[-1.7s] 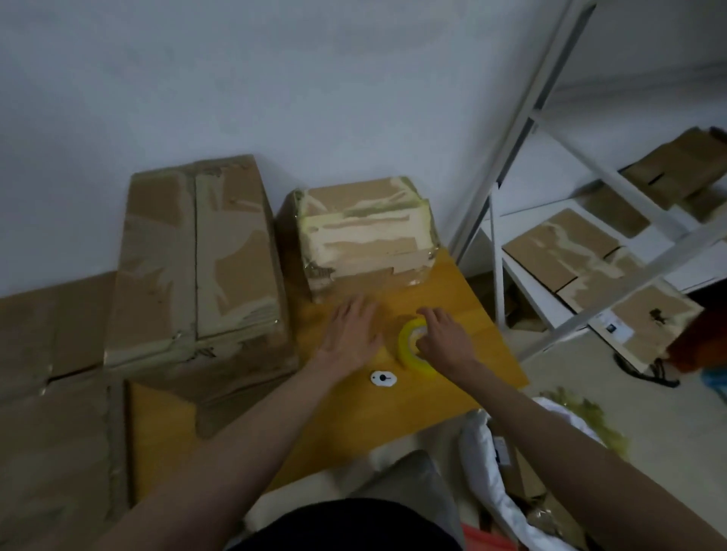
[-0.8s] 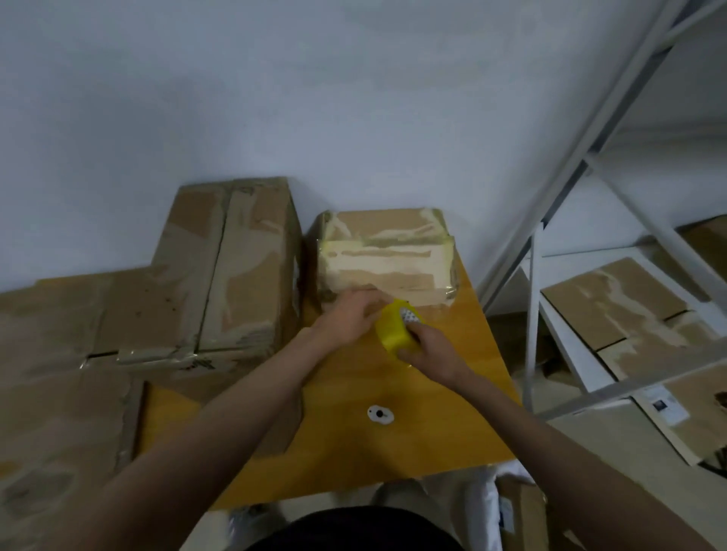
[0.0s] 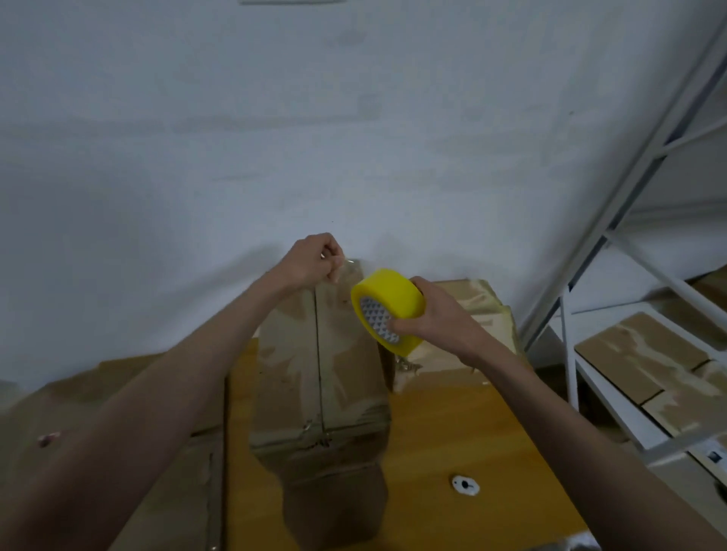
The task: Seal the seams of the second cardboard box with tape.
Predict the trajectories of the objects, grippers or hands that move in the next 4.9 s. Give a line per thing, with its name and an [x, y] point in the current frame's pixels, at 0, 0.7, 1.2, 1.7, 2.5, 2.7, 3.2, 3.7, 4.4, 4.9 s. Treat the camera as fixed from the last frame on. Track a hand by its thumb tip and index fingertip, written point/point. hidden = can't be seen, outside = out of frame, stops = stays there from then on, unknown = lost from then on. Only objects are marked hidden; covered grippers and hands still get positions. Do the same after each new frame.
yellow tape roll: [387, 310] [319, 328] [325, 331] [365, 345] [337, 319] [324, 311] [315, 307] [320, 312] [369, 334] [359, 338]
large long cardboard box: [320, 369] [320, 369] [330, 369] [360, 386] stops
left hand: [334, 258]/[338, 261] [290, 296]/[289, 284] [280, 326]/[282, 308] [311, 370]/[311, 357] [286, 285]/[283, 273] [285, 283]/[282, 273] [282, 291]/[281, 283] [294, 290]/[294, 297] [289, 294]/[292, 303] [292, 322]/[299, 296]
right hand: [384, 321]/[394, 294] [312, 332]/[333, 321] [322, 346]/[344, 326] [376, 351]/[374, 318] [329, 328]/[342, 304] [314, 314]/[328, 290] [304, 303]/[319, 299] [307, 307]/[324, 295] [357, 330]/[369, 298] [343, 336]/[355, 300]

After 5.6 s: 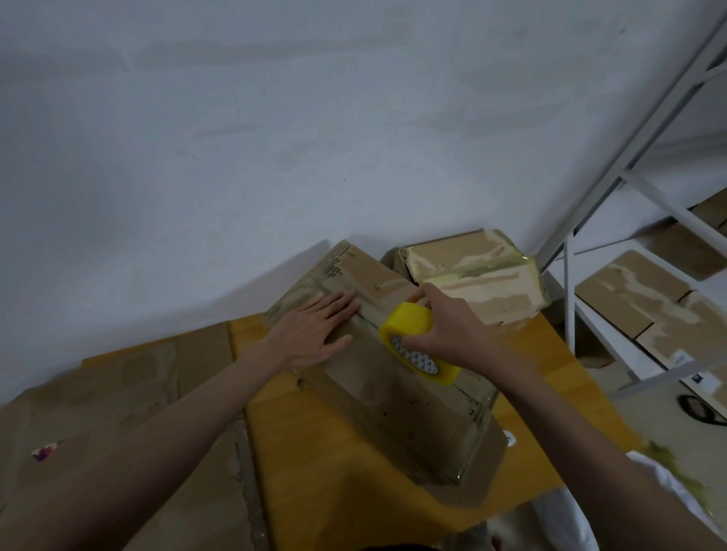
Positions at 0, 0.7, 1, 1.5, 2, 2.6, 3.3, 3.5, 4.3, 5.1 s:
yellow tape roll: [418, 342] [422, 342] [423, 327] [478, 387] [478, 398] [478, 386] [538, 443] [540, 441] [585, 491] [487, 434]
large long cardboard box: [381, 354] [383, 354] [386, 364] [388, 362] [386, 362] [385, 354] [397, 361] [401, 360] [407, 366] [349, 389]
left hand: [352, 334]/[357, 296] [351, 337]/[357, 299] [357, 340]/[365, 303] [364, 345]/[370, 305] [414, 392]/[418, 342] [427, 398]/[434, 348] [441, 414]/[448, 361] [480, 453]/[480, 384] [494, 469]/[482, 381] [452, 447]/[416, 375]
right hand: [398, 339]/[408, 302] [421, 357]/[438, 315] [421, 334]/[434, 295] [458, 381]/[470, 339] [458, 391]/[468, 351] [480, 403]/[500, 356] [528, 440]/[539, 402] [527, 438]/[536, 400] [566, 485]/[572, 437] [490, 454]/[492, 418]

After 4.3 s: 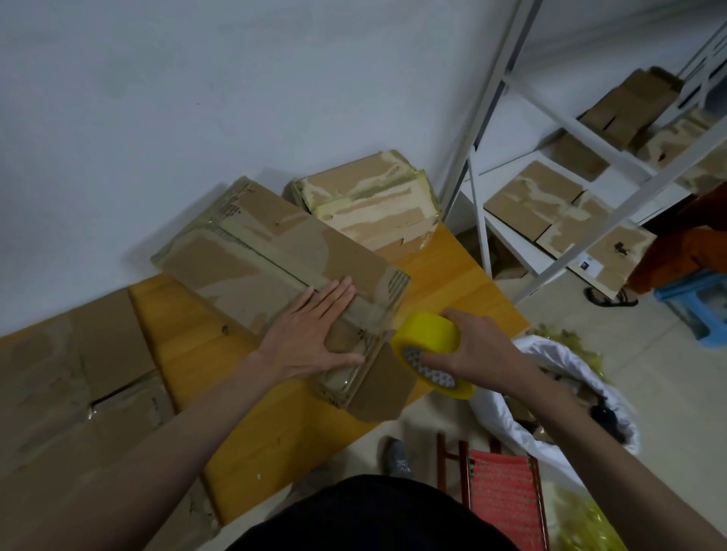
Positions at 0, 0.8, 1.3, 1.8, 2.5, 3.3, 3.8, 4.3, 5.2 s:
yellow tape roll: [431, 353] [367, 332] [359, 315] [365, 312] [365, 312] [373, 311] stops
large long cardboard box: [284, 284] [222, 313] [212, 311] [222, 309] [219, 308] [239, 303] stops
small white oval cutter: [413, 341] [413, 341] [413, 341] [409, 342] [389, 269] [349, 280] [347, 291] [346, 294] [419, 316]
left hand: [365, 357]/[353, 283] [326, 346]/[292, 290] [311, 324]/[273, 279] [308, 320]/[275, 277] [313, 306]/[280, 272] [366, 307]/[359, 326] [363, 307]/[361, 323] [362, 305]/[360, 322] [359, 307]/[346, 324]
right hand: [415, 352]/[428, 315] [372, 348]/[375, 319] [362, 327]/[362, 305] [414, 345]/[406, 336] [389, 252]/[392, 256] [347, 282]/[337, 286] [345, 292]/[343, 293] [343, 296]/[341, 296] [413, 316]/[416, 312]

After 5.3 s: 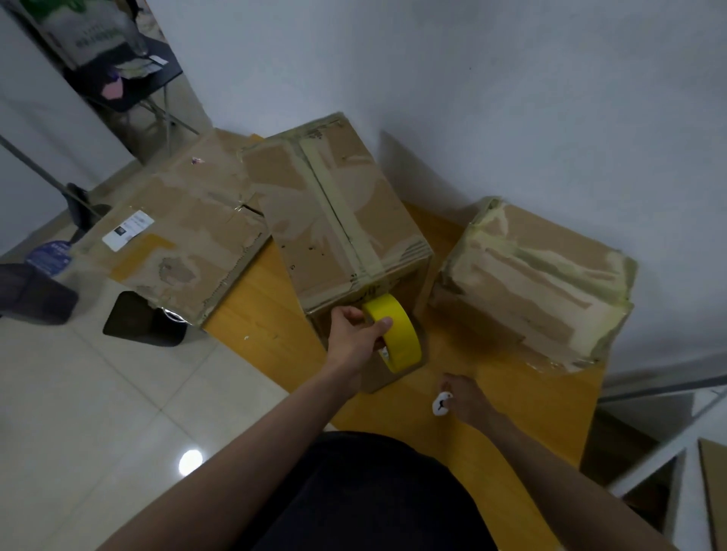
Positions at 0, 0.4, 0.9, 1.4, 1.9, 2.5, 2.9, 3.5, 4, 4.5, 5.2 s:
yellow tape roll: [392, 332] [396, 330] [394, 333] [399, 336] [405, 344] [406, 326] [407, 347] [431, 390] [413, 411] [406, 392] [406, 400]
left hand: [386, 318]/[363, 316] [390, 313]/[365, 309] [390, 313]/[369, 296] [373, 296]/[375, 298] [381, 314]/[383, 318] [362, 249]/[359, 259] [396, 264]/[386, 272] [425, 333]/[419, 341] [404, 377]/[381, 362] [385, 340]/[381, 336] [380, 280]/[372, 250]
right hand: [445, 401]/[446, 400] [412, 298]/[407, 310] [395, 306]/[401, 302] [399, 307]/[404, 303] [391, 329]/[407, 313] [371, 302]/[404, 278] [397, 304]/[406, 285] [437, 373]/[444, 371] [411, 406]/[424, 380] [385, 415]/[383, 378] [418, 294]/[416, 294]

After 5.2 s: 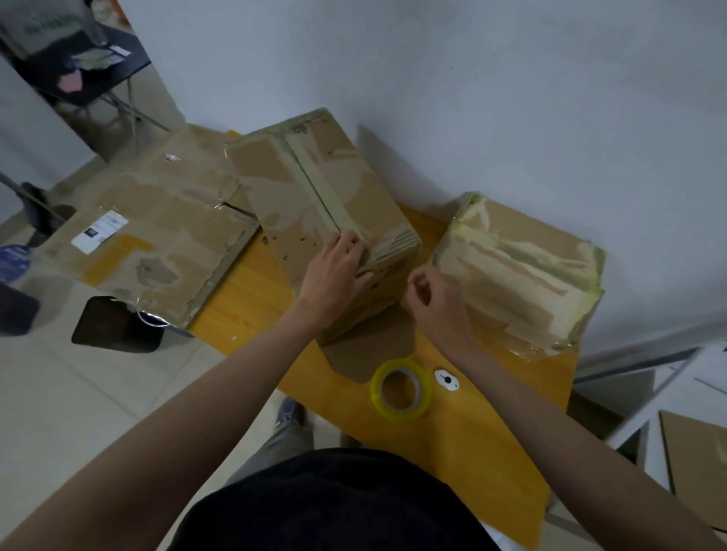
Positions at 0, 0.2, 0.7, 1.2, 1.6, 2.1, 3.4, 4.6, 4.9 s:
yellow tape roll: [401, 390] [401, 390] [401, 390] [401, 390] [401, 390] [401, 390] [410, 382] [401, 265] [394, 258]
large long cardboard box: [321, 214] [318, 212] [310, 211] [302, 197] [306, 203] [316, 207] [317, 220] [295, 190] [295, 190]
left hand: [374, 274]/[364, 245] [371, 282]/[368, 243] [316, 220]/[331, 194] [299, 207]/[322, 181] [283, 140]/[292, 119] [281, 132]/[275, 115] [355, 282]/[361, 252] [395, 214]/[403, 215] [384, 217]/[387, 211]
right hand: [412, 286]/[409, 286] [381, 273]/[375, 250] [356, 265]/[362, 253] [331, 264]/[358, 239] [337, 258]/[366, 237] [365, 260]/[401, 240] [414, 405]/[407, 398] [368, 285]/[392, 275] [360, 278]/[382, 271]

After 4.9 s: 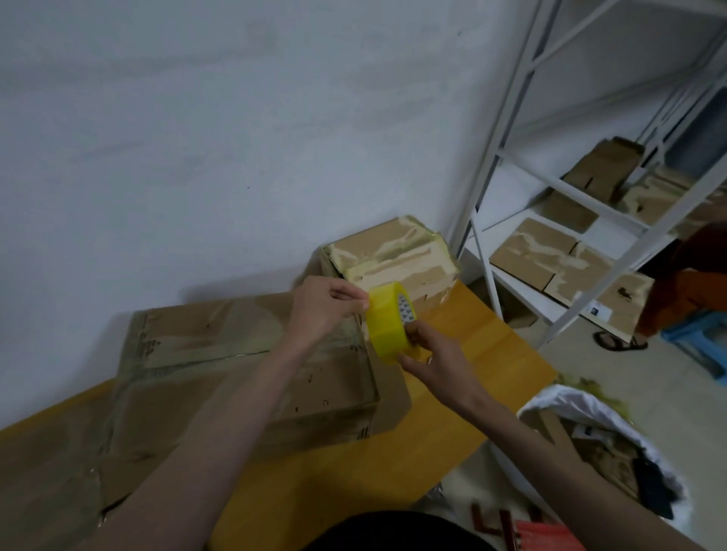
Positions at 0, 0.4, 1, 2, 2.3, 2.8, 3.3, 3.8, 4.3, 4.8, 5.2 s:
yellow tape roll: [391, 322] [383, 318] [382, 312] [390, 296] [392, 308] [394, 315] [402, 315] [386, 341] [365, 304] [362, 291] [370, 295]
left hand: [370, 304]/[366, 299] [363, 300]/[359, 301] [355, 308]/[349, 309] [352, 289]/[349, 280] [352, 288]/[354, 277] [369, 276]/[366, 279] [380, 274]/[373, 279] [363, 267]/[361, 266] [352, 273]/[346, 272] [348, 278]/[342, 278] [350, 282]/[344, 281]
right hand: [397, 355]/[400, 336] [391, 354]/[395, 334] [387, 353]/[388, 332] [380, 342]/[388, 325] [376, 345]/[385, 326] [378, 349]/[384, 327] [386, 345]/[394, 329] [401, 316]/[390, 323] [370, 304]/[356, 318] [365, 297]/[356, 314] [372, 300]/[362, 319]

